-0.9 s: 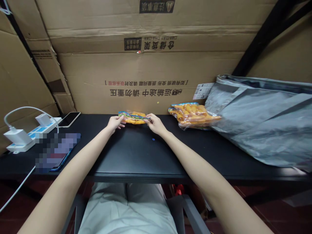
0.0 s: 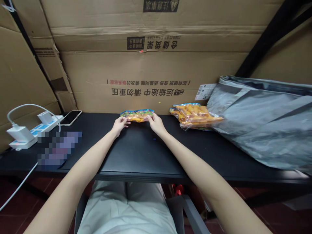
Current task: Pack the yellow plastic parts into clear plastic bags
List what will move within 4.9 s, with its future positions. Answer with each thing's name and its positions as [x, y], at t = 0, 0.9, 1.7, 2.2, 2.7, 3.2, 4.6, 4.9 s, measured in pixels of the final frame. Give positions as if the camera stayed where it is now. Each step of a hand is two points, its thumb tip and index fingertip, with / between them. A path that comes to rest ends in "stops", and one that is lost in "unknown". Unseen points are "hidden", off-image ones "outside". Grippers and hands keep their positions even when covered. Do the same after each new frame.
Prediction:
clear plastic bag with colorful header: [137, 116] [136, 115] [136, 116] [136, 116] [136, 116] [136, 111] [133, 124] [133, 126]
left hand: [128, 118]/[127, 120] [127, 116]/[127, 118] [129, 117]/[128, 118] [130, 118]/[129, 117] [130, 115]/[130, 113] [131, 117]/[131, 116] [124, 113]/[122, 116] [125, 114]/[124, 119]
right hand: [146, 114]/[145, 116] [148, 113]/[143, 115] [144, 116]/[141, 117] [146, 114]/[143, 113] [149, 111]/[146, 112] [147, 105]/[146, 109] [144, 112]/[145, 113] [144, 113]/[145, 115]

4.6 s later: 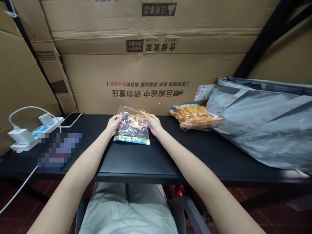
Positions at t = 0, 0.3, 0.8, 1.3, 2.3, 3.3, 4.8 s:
clear plastic bag with colorful header: [133, 125] [133, 127] [136, 126] [134, 130] [128, 130] [140, 118] [87, 115]
left hand: [124, 115]/[122, 118] [125, 115]/[123, 120] [123, 115]/[120, 123] [120, 116]/[119, 120] [108, 115]/[110, 117] [126, 119]/[124, 115] [100, 121]/[94, 121]
right hand: [143, 113]/[144, 114] [144, 115]/[145, 116] [151, 113]/[151, 116] [146, 114]/[145, 117] unknown

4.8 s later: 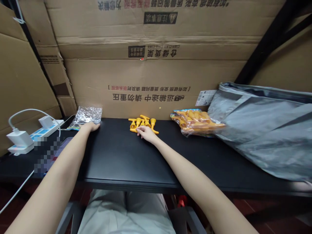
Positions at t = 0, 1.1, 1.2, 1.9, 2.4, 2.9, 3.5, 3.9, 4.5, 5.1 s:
clear plastic bag with colorful header: [197, 121] [197, 121] [197, 121] [197, 120] [197, 120] [193, 121] [157, 118] [142, 121] [140, 119] [136, 120]
bunch of yellow plastic parts: [198, 122] [198, 122] [198, 122] [199, 122] [199, 121] [196, 122] [155, 117] [138, 121] [137, 119] [136, 119]
left hand: [100, 124]/[94, 124] [103, 126]/[103, 124] [104, 126]/[103, 123] [116, 126]/[118, 122] [116, 126]/[118, 122] [116, 126]/[118, 122] [122, 126]/[123, 120] unknown
right hand: [137, 130]/[136, 132] [137, 127]/[137, 130] [141, 121]/[141, 124] [189, 119]/[180, 118] [193, 121]/[181, 118] [187, 114]/[177, 117] [152, 114]/[147, 121] [145, 119]/[143, 127] [148, 117]/[144, 124] [141, 125]/[141, 121]

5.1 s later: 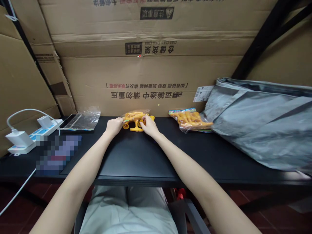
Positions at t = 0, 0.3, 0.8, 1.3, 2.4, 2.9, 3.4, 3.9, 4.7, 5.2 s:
left hand: [124, 122]/[123, 120] [128, 124]/[128, 125] [128, 127]/[126, 118] [124, 124]/[122, 115] [125, 119]/[125, 119] [128, 118]/[126, 122] [125, 116]/[127, 116] [126, 116]/[122, 110] [127, 115]/[127, 108] [124, 111]/[126, 109]
right hand: [140, 122]/[140, 118] [134, 127]/[130, 118] [138, 125]/[131, 123] [141, 122]/[134, 120] [143, 116]/[141, 116] [143, 113]/[142, 115] [143, 118]/[139, 115] [143, 116]/[140, 111] [145, 113]/[144, 109] [152, 107]/[146, 104]

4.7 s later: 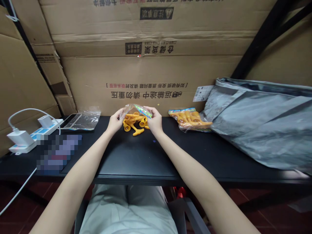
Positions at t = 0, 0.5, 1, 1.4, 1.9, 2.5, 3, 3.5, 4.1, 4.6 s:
clear plastic bag with colorful header: [136, 113] [135, 112] [134, 115] [132, 121] [134, 124] [134, 124] [134, 128] [132, 132] stops
left hand: [127, 114]/[127, 108] [124, 111]/[126, 109] [119, 106]/[121, 105] [125, 111]/[124, 115] [124, 111]/[121, 121] [125, 114]/[120, 121] [121, 113]/[118, 119] [116, 113]/[116, 118] [117, 112]/[117, 119] [123, 113]/[123, 120]
right hand: [145, 112]/[144, 109] [152, 106]/[146, 103] [152, 110]/[143, 113] [143, 112]/[144, 113] [147, 110]/[148, 115] [147, 111]/[148, 118] [146, 113]/[147, 117] [141, 115]/[142, 120] [143, 115]/[144, 118] [149, 112]/[147, 115]

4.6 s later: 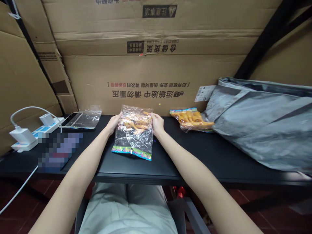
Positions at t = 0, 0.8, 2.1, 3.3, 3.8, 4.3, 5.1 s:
clear plastic bag with colorful header: [135, 132] [130, 119] [139, 110] hidden hidden [86, 117] [84, 118]
bunch of yellow plastic parts: [137, 121] [136, 121] [144, 119] stops
left hand: [124, 112]/[124, 119] [117, 112]/[115, 120] [138, 127]/[139, 115] unknown
right hand: [150, 112]/[149, 115] [141, 115]/[144, 120] [151, 110]/[148, 115] [138, 123]/[136, 120] [139, 124]/[137, 120] [140, 125]/[139, 119] [155, 115]/[154, 114]

